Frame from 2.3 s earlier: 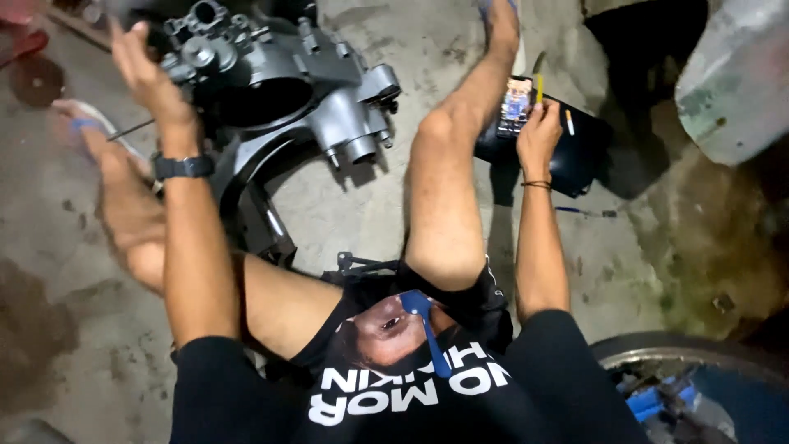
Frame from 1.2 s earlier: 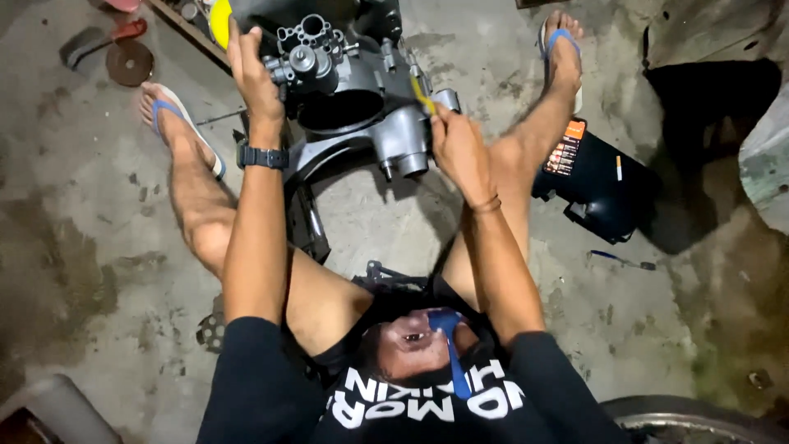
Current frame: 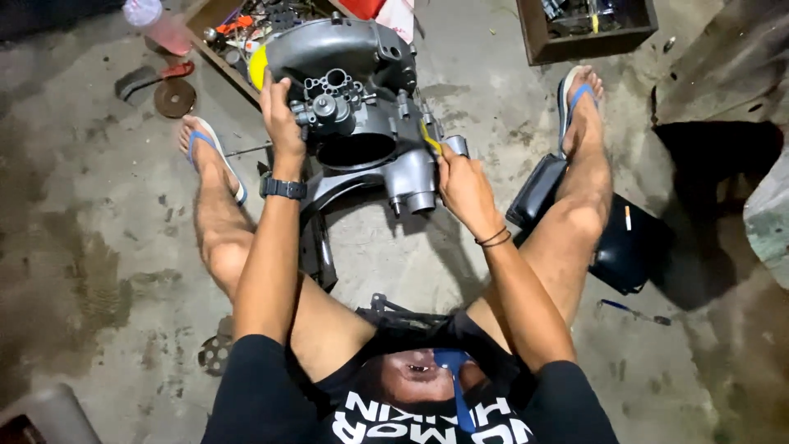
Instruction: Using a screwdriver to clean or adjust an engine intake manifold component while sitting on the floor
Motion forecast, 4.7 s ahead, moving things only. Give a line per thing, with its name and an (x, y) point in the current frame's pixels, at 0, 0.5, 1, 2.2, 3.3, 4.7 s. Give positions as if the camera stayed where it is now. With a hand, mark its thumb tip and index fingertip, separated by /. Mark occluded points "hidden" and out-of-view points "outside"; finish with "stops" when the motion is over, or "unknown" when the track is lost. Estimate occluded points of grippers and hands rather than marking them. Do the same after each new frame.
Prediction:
yellow-handled wire brush: (433, 142) (422, 144) (416, 150) (425, 143) (420, 145) (433, 125)
right hand: (441, 158)/(440, 162) (433, 161)/(427, 161) (427, 167)/(420, 153) (437, 161)/(431, 149) (425, 164)/(421, 163) (443, 138)/(441, 148)

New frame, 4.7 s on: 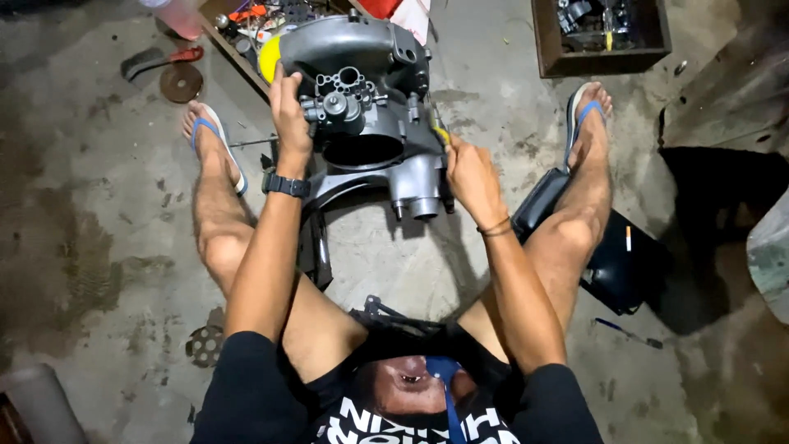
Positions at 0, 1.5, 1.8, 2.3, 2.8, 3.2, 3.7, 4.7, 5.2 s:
yellow-handled wire brush: (441, 133) (448, 125) (444, 124) (444, 148) (445, 151) (429, 155) (439, 156) (433, 162) (430, 152)
left hand: (294, 79)/(295, 64) (288, 82)/(290, 65) (286, 82)/(280, 64) (297, 69)/(300, 47) (294, 61)/(278, 54) (288, 71)/(276, 61) (281, 79)/(275, 59) (282, 85)/(273, 64) (278, 86)/(274, 66)
right hand: (451, 147)/(447, 156) (465, 132)/(467, 146) (459, 132)/(452, 133) (454, 160)/(450, 168) (454, 167)/(450, 167) (438, 174)/(436, 175) (450, 174)/(440, 166) (439, 180)/(438, 164) (436, 176)/(435, 169)

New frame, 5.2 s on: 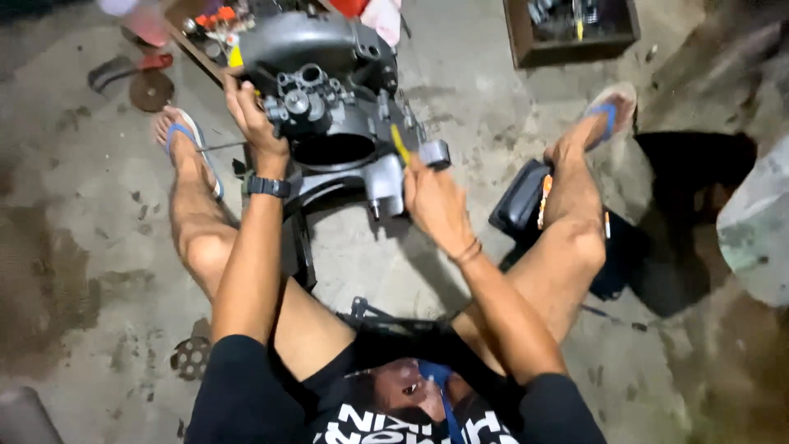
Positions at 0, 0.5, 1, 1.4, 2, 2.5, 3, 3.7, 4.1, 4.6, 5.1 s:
yellow-handled wire brush: (401, 147) (411, 147) (401, 151) (407, 149) (398, 155) (415, 152) (400, 152) (418, 148) (415, 150) (402, 157) (412, 149)
left hand: (243, 87)/(238, 67) (246, 85)/(248, 65) (254, 82)/(254, 75) (253, 83)/(244, 67) (259, 87)/(252, 82) (259, 85)/(254, 74) (254, 87)/(251, 79) (255, 87)/(248, 72) (256, 80)/(250, 65) (257, 82)/(243, 60) (254, 85)/(246, 69)
right hand: (408, 171)/(408, 163) (418, 165)/(416, 160) (398, 170)/(403, 169) (413, 165)/(412, 157) (400, 174)/(400, 171) (416, 164)/(419, 158) (404, 171)/(404, 169) (419, 157)/(418, 151) (417, 163)/(416, 157) (402, 173)/(402, 169) (412, 164)/(415, 160)

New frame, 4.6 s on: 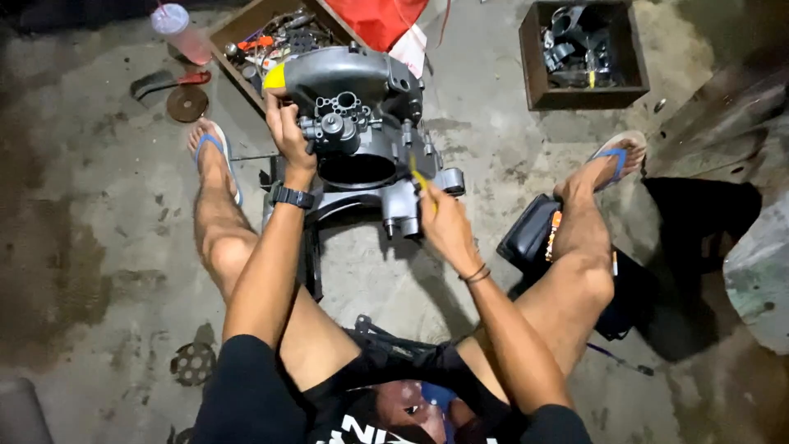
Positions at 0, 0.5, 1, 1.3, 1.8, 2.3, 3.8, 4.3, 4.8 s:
yellow-handled wire brush: (420, 180) (430, 174) (420, 177) (415, 184) (437, 175) (414, 179) (434, 171) (415, 176) (428, 172)
right hand: (420, 195)/(419, 191) (429, 187)/(432, 184) (420, 190)/(421, 186) (416, 195)/(415, 186) (441, 192)/(437, 185) (415, 193)/(411, 184) (436, 182)/(436, 177) (414, 195)/(411, 186) (428, 186)/(425, 189)

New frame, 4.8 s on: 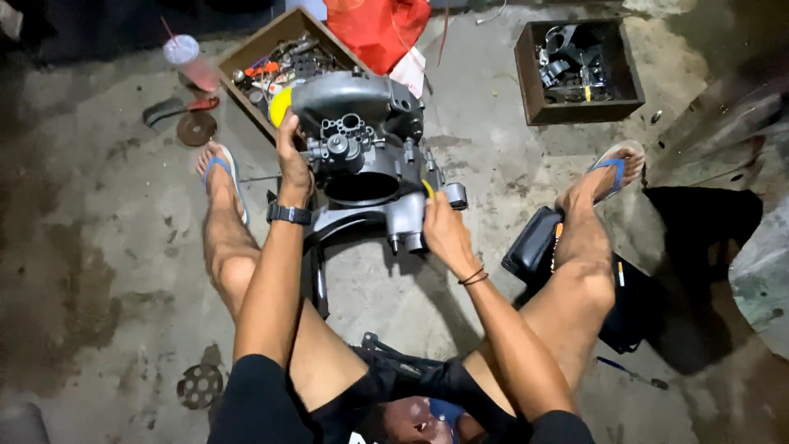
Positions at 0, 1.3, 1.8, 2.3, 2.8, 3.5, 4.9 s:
yellow-handled wire brush: (429, 187) (412, 192) (437, 186) (416, 193) (435, 185) (438, 189) (436, 201)
right hand: (429, 201)/(427, 204) (417, 206)/(414, 223) (433, 196)/(435, 207) (419, 207)/(415, 223) (434, 196)/(435, 211) (438, 203)/(438, 211) (440, 224)/(439, 233)

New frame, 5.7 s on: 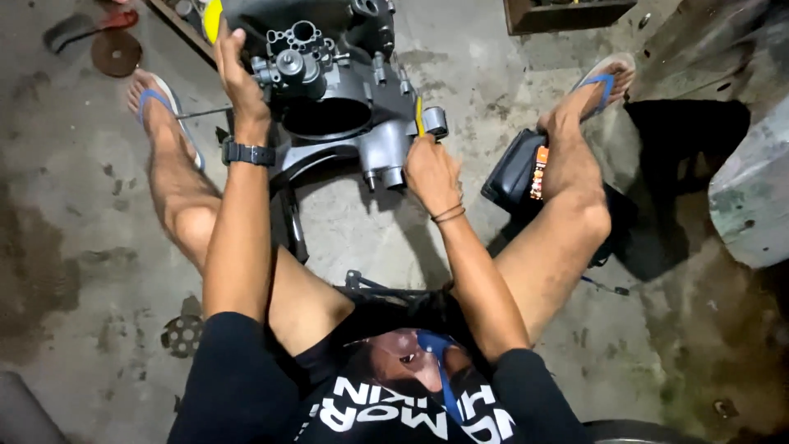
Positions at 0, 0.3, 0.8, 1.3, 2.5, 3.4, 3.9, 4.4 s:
yellow-handled wire brush: (420, 122) (417, 128) (419, 111) (420, 104) (419, 124) (429, 135) (397, 127) (410, 123)
right hand: (420, 151)/(422, 151) (417, 162)/(417, 162) (418, 126)/(424, 141) (433, 123)/(434, 135) (422, 144)/(422, 154) (442, 149)/(453, 148) (418, 119)/(428, 121) (426, 123)/(444, 126)

